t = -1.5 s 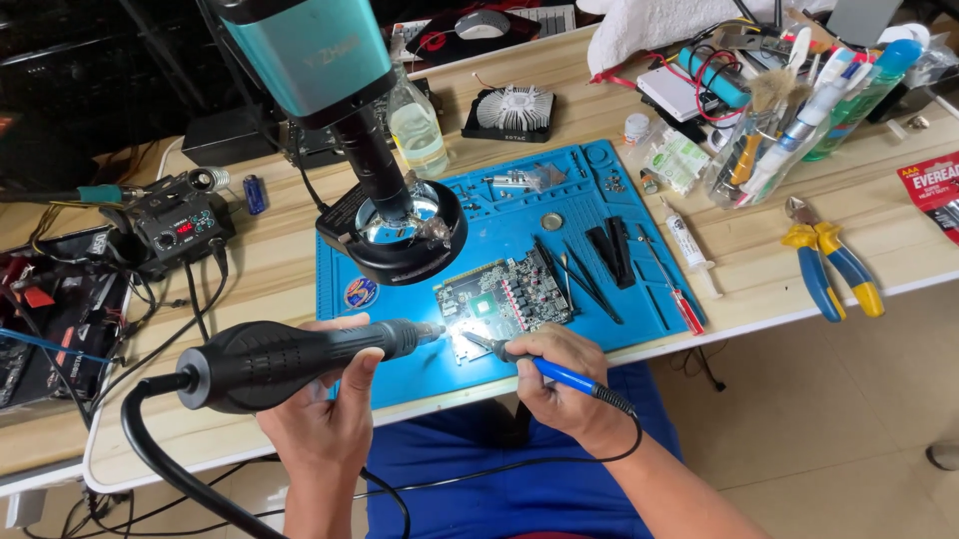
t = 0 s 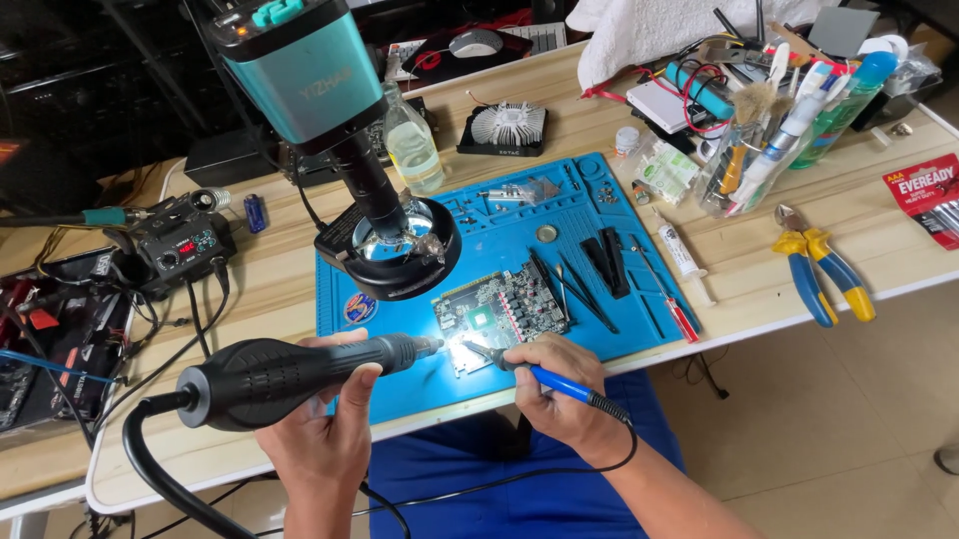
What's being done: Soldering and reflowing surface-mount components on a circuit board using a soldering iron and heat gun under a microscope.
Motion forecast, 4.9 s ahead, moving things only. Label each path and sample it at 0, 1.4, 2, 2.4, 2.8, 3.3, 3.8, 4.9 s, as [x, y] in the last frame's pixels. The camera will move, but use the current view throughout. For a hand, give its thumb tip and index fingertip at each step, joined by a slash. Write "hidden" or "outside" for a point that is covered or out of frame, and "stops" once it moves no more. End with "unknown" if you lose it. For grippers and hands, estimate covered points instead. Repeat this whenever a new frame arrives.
black hot air gun: [292, 376] [280, 378] [276, 381] [276, 380] [278, 379] [266, 382] [218, 399] [181, 427]
left hand: [370, 363]/[358, 341] [362, 365]/[347, 341] [357, 367]/[344, 343] [358, 366]/[343, 342] [359, 367]/[346, 342] [348, 365]/[334, 341] [310, 372]/[302, 357] [208, 414]/[165, 392]
right hand: [518, 366]/[508, 360] [512, 375]/[502, 364] [512, 371]/[502, 363] [508, 372]/[498, 362] [513, 372]/[501, 365] [517, 368]/[507, 361] [512, 372]/[501, 362] [505, 384]/[488, 369]

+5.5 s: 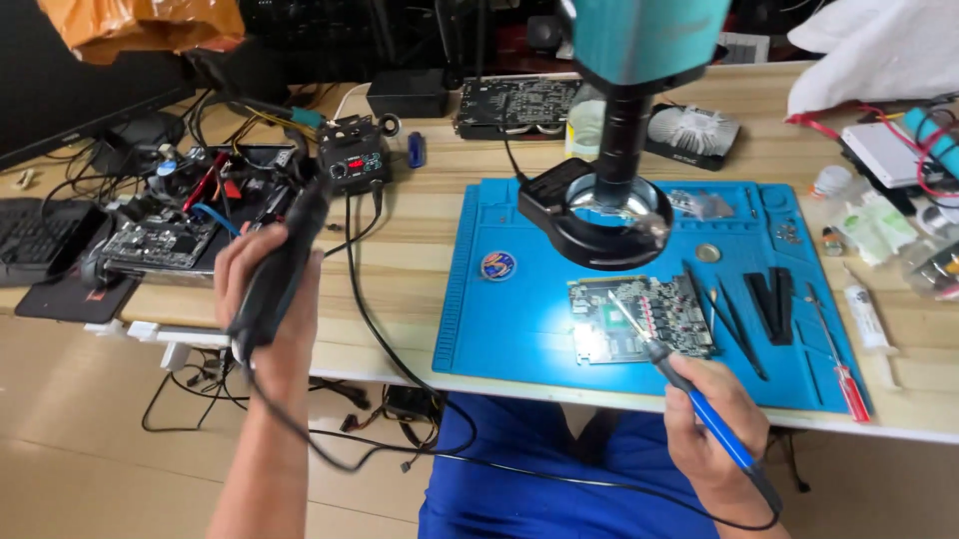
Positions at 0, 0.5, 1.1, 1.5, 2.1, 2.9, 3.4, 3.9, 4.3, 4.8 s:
black hot air gun: [280, 273] [303, 176] [316, 184] [313, 172] [306, 159] [314, 188] stops
blue soldering iron: [704, 412] [606, 388] [402, 198] [388, 151] [386, 132] stops
black tweezers: [740, 332] [740, 332] [740, 332] [740, 332] [740, 332] [740, 332] [750, 321] [805, 350] [736, 344] [601, 321]
left hand: [316, 253]/[279, 237] [311, 177]/[307, 152] [297, 207]/[323, 160] [330, 191]/[331, 172] [333, 213]/[329, 187] [471, 353]/[476, 355] [514, 301]/[503, 270] [508, 299]/[499, 277] stops
right hand: [676, 390]/[678, 363] [612, 424]/[608, 392] [405, 199]/[400, 174] [388, 150]/[391, 136] [406, 158]/[395, 113] [804, 456]/[794, 442] [761, 348]/[777, 349] [830, 356]/[836, 344] [703, 338]/[710, 331] [584, 322]/[585, 314]

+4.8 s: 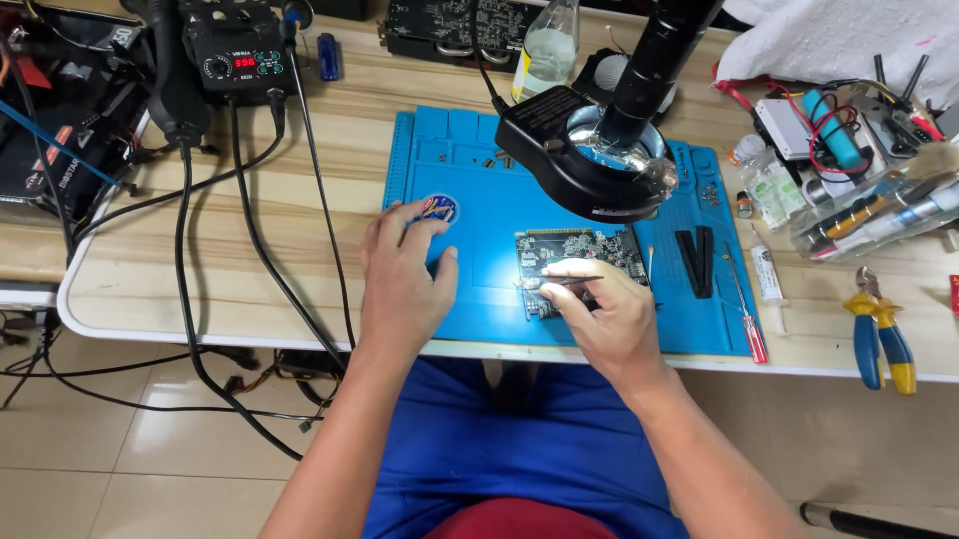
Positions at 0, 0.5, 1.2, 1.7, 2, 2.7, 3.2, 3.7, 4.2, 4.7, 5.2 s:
black tweezers: [565, 279] [558, 260] [516, 232] [649, 197] [719, 178] [735, 194] [810, 226] [771, 226] [758, 255] stops
cotton swab: [650, 265] [650, 265] [650, 265] [650, 265] [650, 265] [650, 265] [650, 265] [650, 265] [650, 265] [668, 261] [671, 263]
left hand: [448, 250]/[445, 228] [420, 245]/[433, 226] [420, 249]/[435, 228] [421, 256]/[435, 232] [421, 255]/[436, 232] [419, 254]/[434, 232] [426, 254]/[437, 234] [434, 252]/[439, 232] [445, 252]/[450, 237] [474, 155]/[481, 131] [574, 74]/[496, 33]
right hand: [542, 279]/[544, 271] [541, 259]/[546, 253] [504, 228]/[504, 226] [588, 201]/[594, 206] [698, 182]/[702, 178] [715, 202]/[721, 190] [793, 219]/[781, 218] [772, 244]/[777, 230] [667, 281]/[653, 265] [659, 282]/[675, 292] [667, 284]/[672, 298]

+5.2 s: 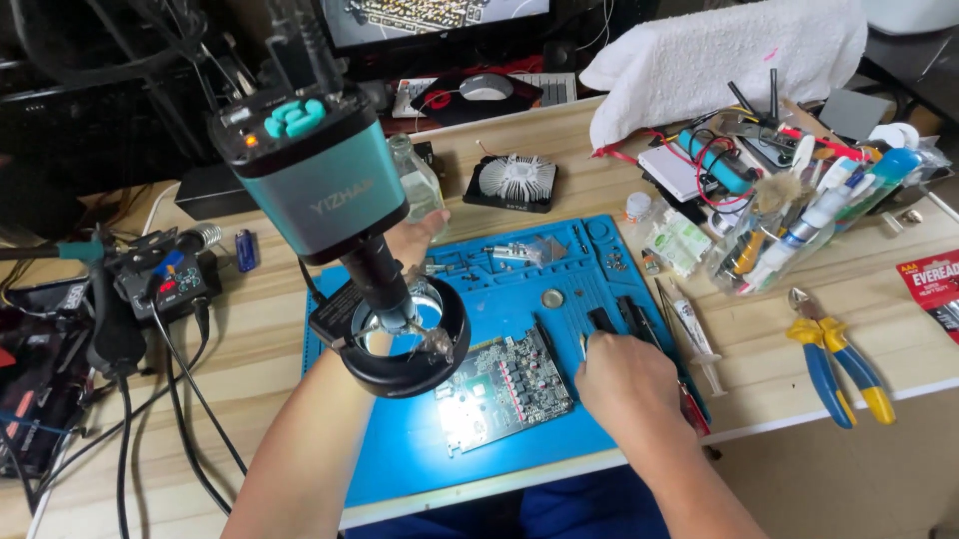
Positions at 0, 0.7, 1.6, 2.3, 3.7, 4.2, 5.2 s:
cotton swab: [583, 346] [594, 320] [520, 310] [502, 329] [554, 292] [505, 394] [473, 424]
clear glass bottle with yellow label: [418, 192] [443, 198] hidden hidden [428, 211] [431, 216] [421, 227]
left hand: [454, 193]/[386, 176] [464, 228]/[379, 192] [423, 298]/[411, 271] [392, 343]/[360, 300] [457, 212]/[370, 176] [438, 217]/[386, 194] [359, 408]/[333, 372]
right hand: [586, 367]/[601, 377] [598, 347]/[611, 349] [548, 311]/[519, 304] [518, 315]/[511, 316] [590, 310]/[592, 297] [532, 402]/[529, 402] [504, 421]/[498, 432]

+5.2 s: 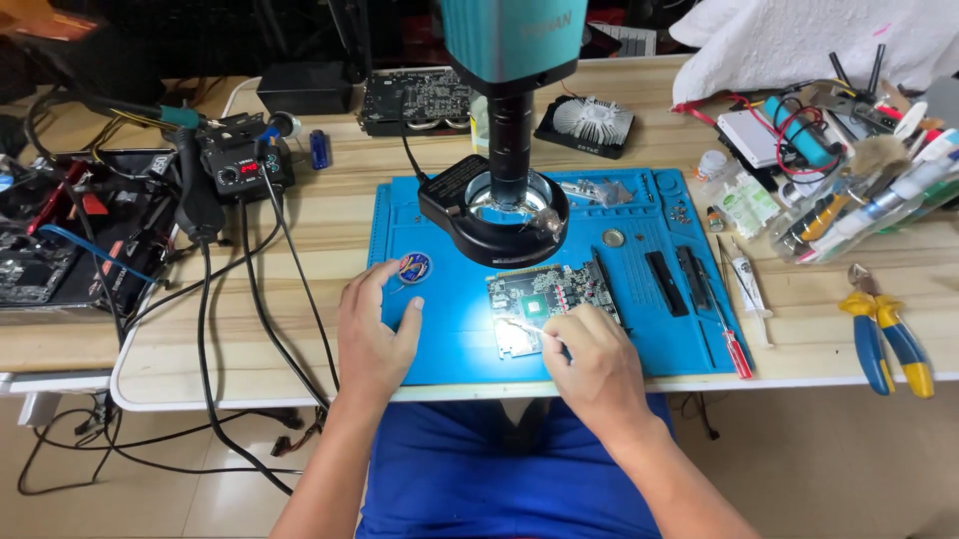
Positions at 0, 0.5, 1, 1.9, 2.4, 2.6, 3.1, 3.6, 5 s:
left hand: [418, 299]/[399, 262] [406, 300]/[390, 262] [404, 299]/[388, 262] [401, 300]/[385, 265] stops
right hand: [552, 331]/[547, 338] [550, 340]/[547, 342] [551, 341]/[546, 343] [563, 334]/[559, 344] [577, 328]/[569, 347] [570, 328]/[564, 348] [572, 328]/[566, 349] [571, 329]/[565, 345] [564, 332]/[558, 350]

